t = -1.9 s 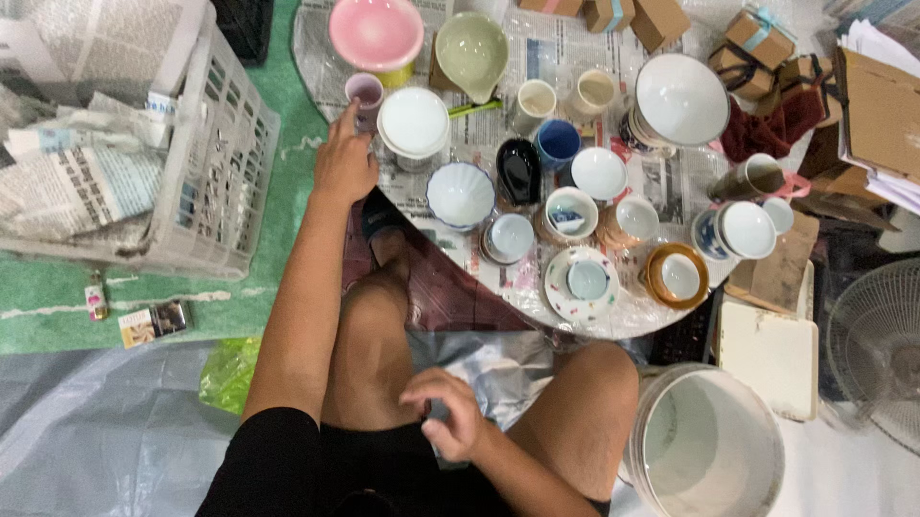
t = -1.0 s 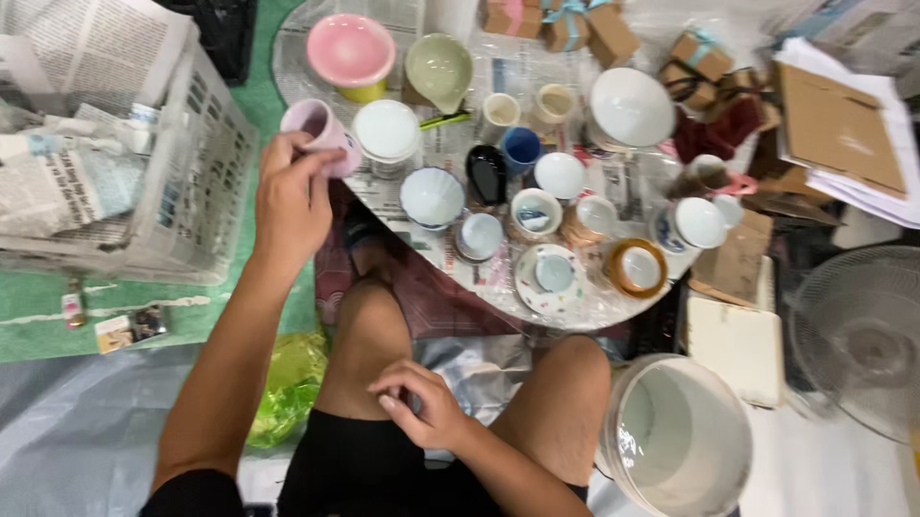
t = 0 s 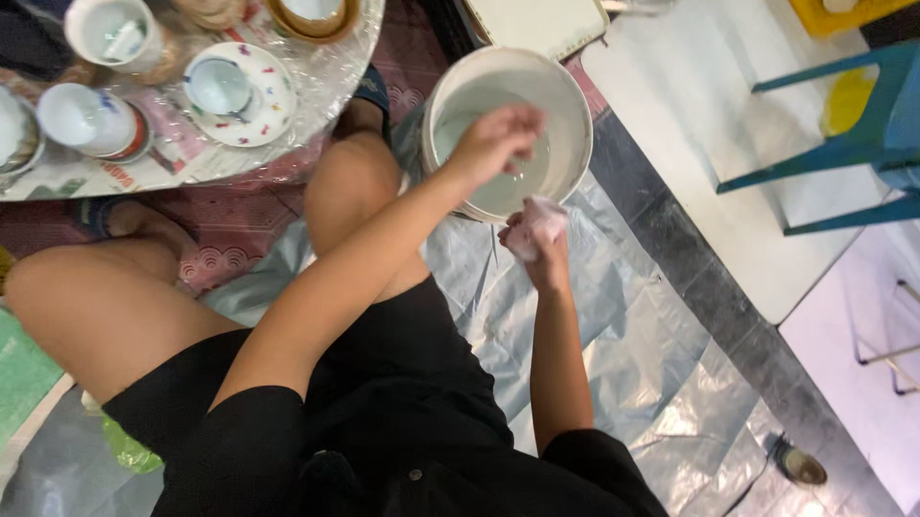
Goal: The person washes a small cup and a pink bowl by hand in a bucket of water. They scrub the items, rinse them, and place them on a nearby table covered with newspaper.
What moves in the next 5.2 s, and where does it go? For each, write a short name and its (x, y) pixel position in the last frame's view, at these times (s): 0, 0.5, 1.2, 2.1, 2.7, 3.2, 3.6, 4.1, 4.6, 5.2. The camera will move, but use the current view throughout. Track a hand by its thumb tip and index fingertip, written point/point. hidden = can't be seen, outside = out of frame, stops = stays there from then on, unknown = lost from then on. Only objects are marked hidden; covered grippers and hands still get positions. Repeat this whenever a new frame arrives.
small pink cup with blue pattern: (536, 228) (507, 142) (495, 139) (593, 175) (607, 225) (551, 294) (542, 291) (560, 217) (455, 200) (459, 197)
white plastic bucket: (507, 134) (507, 134) (507, 134) (509, 130) (520, 166) (488, 226) (470, 218) (475, 205) stops
left hand: (533, 134)/(541, 117) (488, 129)/(487, 100) (484, 155)/(489, 134) (445, 92)/(421, 93) (459, 111)/(439, 110) (440, 174)/(421, 168) (426, 177)/(398, 146) (453, 185)/(461, 168) (434, 205)/(446, 183) (433, 204)/(447, 175)
right hand: (540, 229)/(526, 199) (500, 139)/(504, 138) (484, 138)/(501, 143) (600, 173)/(587, 167) (614, 222)/(595, 214) (559, 287)/(547, 275) (543, 289)/(529, 277) (520, 217)/(556, 201) (448, 227)/(468, 198) (449, 215)/(460, 185)

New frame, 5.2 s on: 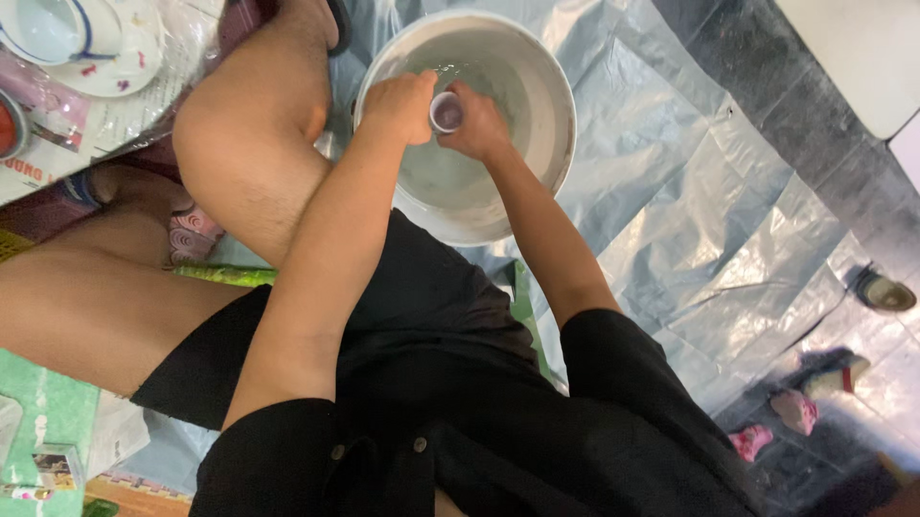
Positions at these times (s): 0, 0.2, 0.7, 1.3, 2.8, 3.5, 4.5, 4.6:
small pink cup with blue pattern: (447, 112) (455, 112) (455, 136) (465, 144) (452, 116) (447, 121) (470, 138) (479, 145)
left hand: (417, 129)/(427, 84) (426, 157)/(445, 90) (435, 169)/(446, 129) (438, 166)/(445, 135) (448, 104)/(427, 95) (441, 120)/(433, 102) (454, 173)/(487, 125) (461, 181)/(491, 132)
right hand: (440, 137)/(446, 93) (436, 138)/(451, 89) (462, 157)/(467, 134) (450, 169)/(453, 157) (438, 122)/(464, 96) (435, 140)/(449, 103) (489, 117)/(463, 116) (504, 122)/(490, 98)

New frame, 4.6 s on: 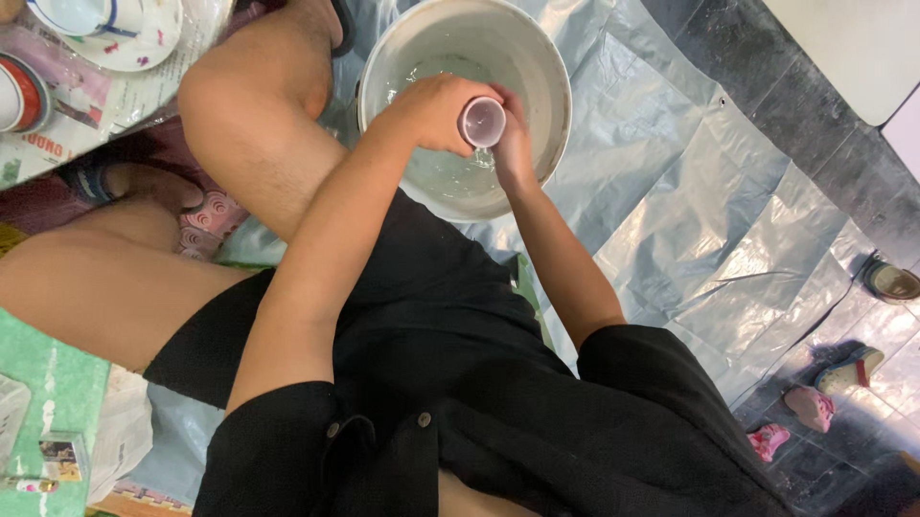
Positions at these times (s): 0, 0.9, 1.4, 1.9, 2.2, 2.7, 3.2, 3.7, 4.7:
small pink cup with blue pattern: (482, 122) (475, 129) (469, 127) (450, 120) (444, 125) (447, 98) (458, 94) (458, 107) (467, 70)
left hand: (464, 155)/(493, 107) (461, 154)/(466, 125) (455, 155)/(457, 122) (444, 149)/(423, 124) (451, 136)/(433, 124) (445, 112)/(429, 90) (448, 113)/(438, 92) (445, 113)/(434, 109) (443, 109)/(434, 105)
right hand: (506, 102)/(492, 80) (457, 162)/(464, 145) (473, 148)/(467, 134) (475, 140)/(472, 115) (430, 152)/(431, 96) (436, 131)/(442, 87) (450, 107)/(477, 85) (456, 80)/(445, 107) (452, 93)/(471, 53)

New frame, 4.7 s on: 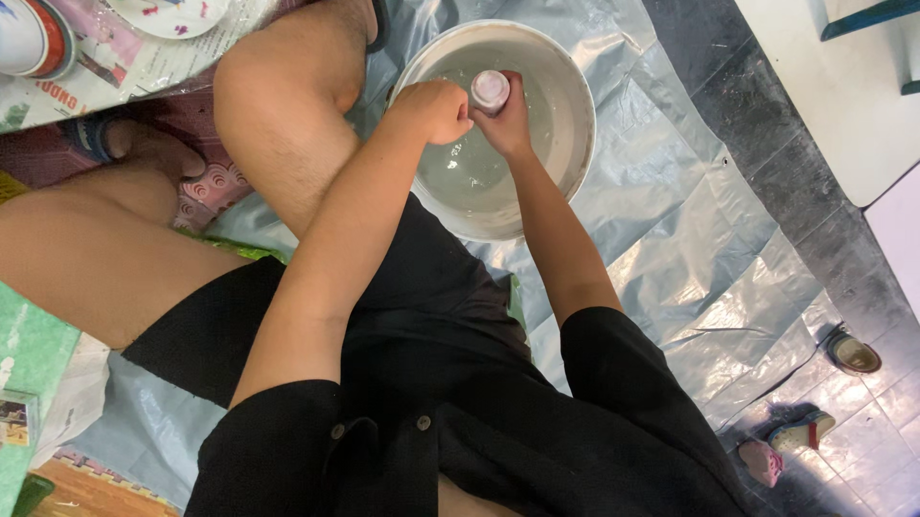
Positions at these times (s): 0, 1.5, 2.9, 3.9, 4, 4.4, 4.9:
small pink cup with blue pattern: (490, 92) (501, 136) (504, 122) (491, 141) (489, 139) (480, 139) (483, 135)
left hand: (465, 127)/(455, 121) (456, 122)/(457, 115) (489, 150)/(506, 96) (466, 148)/(486, 121) (459, 145)/(482, 121) (456, 162)/(467, 110) (472, 156)/(467, 110)
right hand: (472, 111)/(497, 76) (521, 112)/(498, 121) (480, 130)/(507, 89) (488, 150)/(478, 124) (511, 135)/(479, 121) (503, 161)/(502, 145) (499, 159)/(514, 110)

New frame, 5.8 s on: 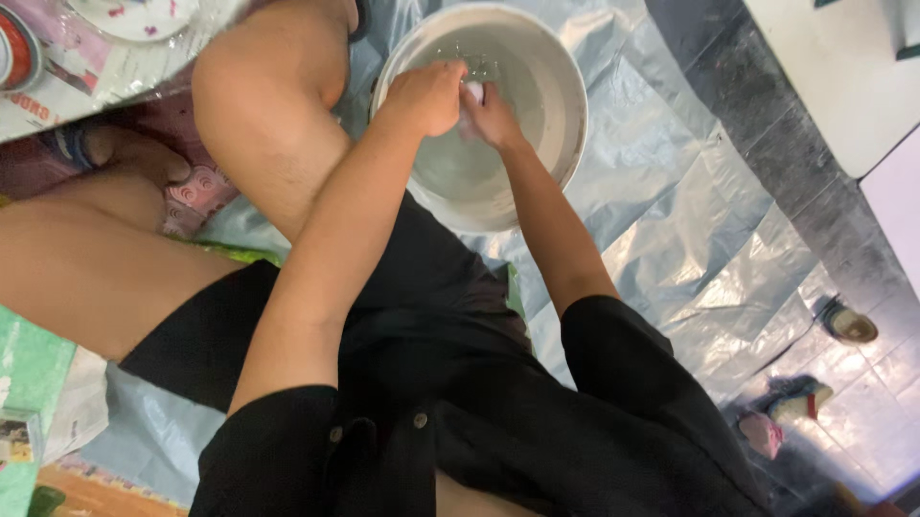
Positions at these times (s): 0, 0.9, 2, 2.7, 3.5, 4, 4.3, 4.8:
small pink cup with blue pattern: (471, 101) (470, 138) (469, 86) (471, 101) (485, 107) (474, 157) (480, 114) (481, 98)
left hand: (453, 93)/(459, 71) (454, 107)/(453, 89) (452, 92)/(446, 73) (454, 104)/(451, 77) (447, 87)/(439, 70) (452, 89)/(443, 73) (451, 94)/(443, 76) (463, 137)/(486, 75)
right hand: (463, 96)/(476, 97) (453, 111)/(456, 115) (454, 97)/(479, 59) (458, 110)/(467, 92) (512, 62)/(472, 95) (459, 144)/(478, 133) (463, 132)/(479, 95) (472, 114)/(478, 69)

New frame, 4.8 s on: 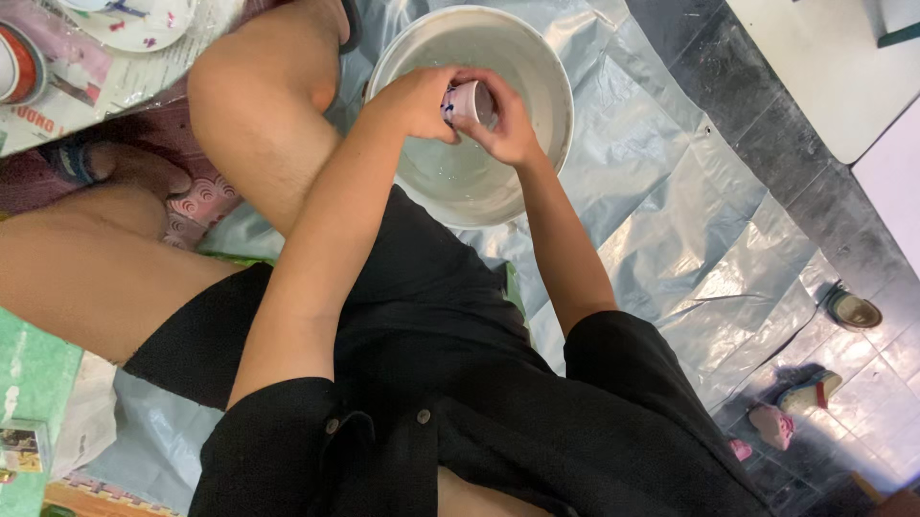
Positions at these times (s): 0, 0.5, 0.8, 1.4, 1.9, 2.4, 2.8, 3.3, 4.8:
small pink cup with blue pattern: (466, 105) (461, 116) (470, 113) (472, 123) (477, 121) (457, 119) (465, 119) (465, 99) (478, 122)
left hand: (450, 143)/(470, 84) (448, 153)/(438, 121) (459, 151)/(448, 119) (451, 151)/(456, 110) (461, 153)/(456, 97) (450, 142)/(433, 107) (482, 120)/(444, 91) (451, 108)/(452, 88) (461, 147)/(466, 113)
right hand: (457, 120)/(461, 77) (475, 133)/(485, 97) (496, 113)/(482, 105) (485, 126)/(463, 125) (490, 119)/(478, 127) (502, 104)/(502, 85) (447, 141)/(464, 100) (457, 107)/(472, 89) (520, 111)/(512, 94)

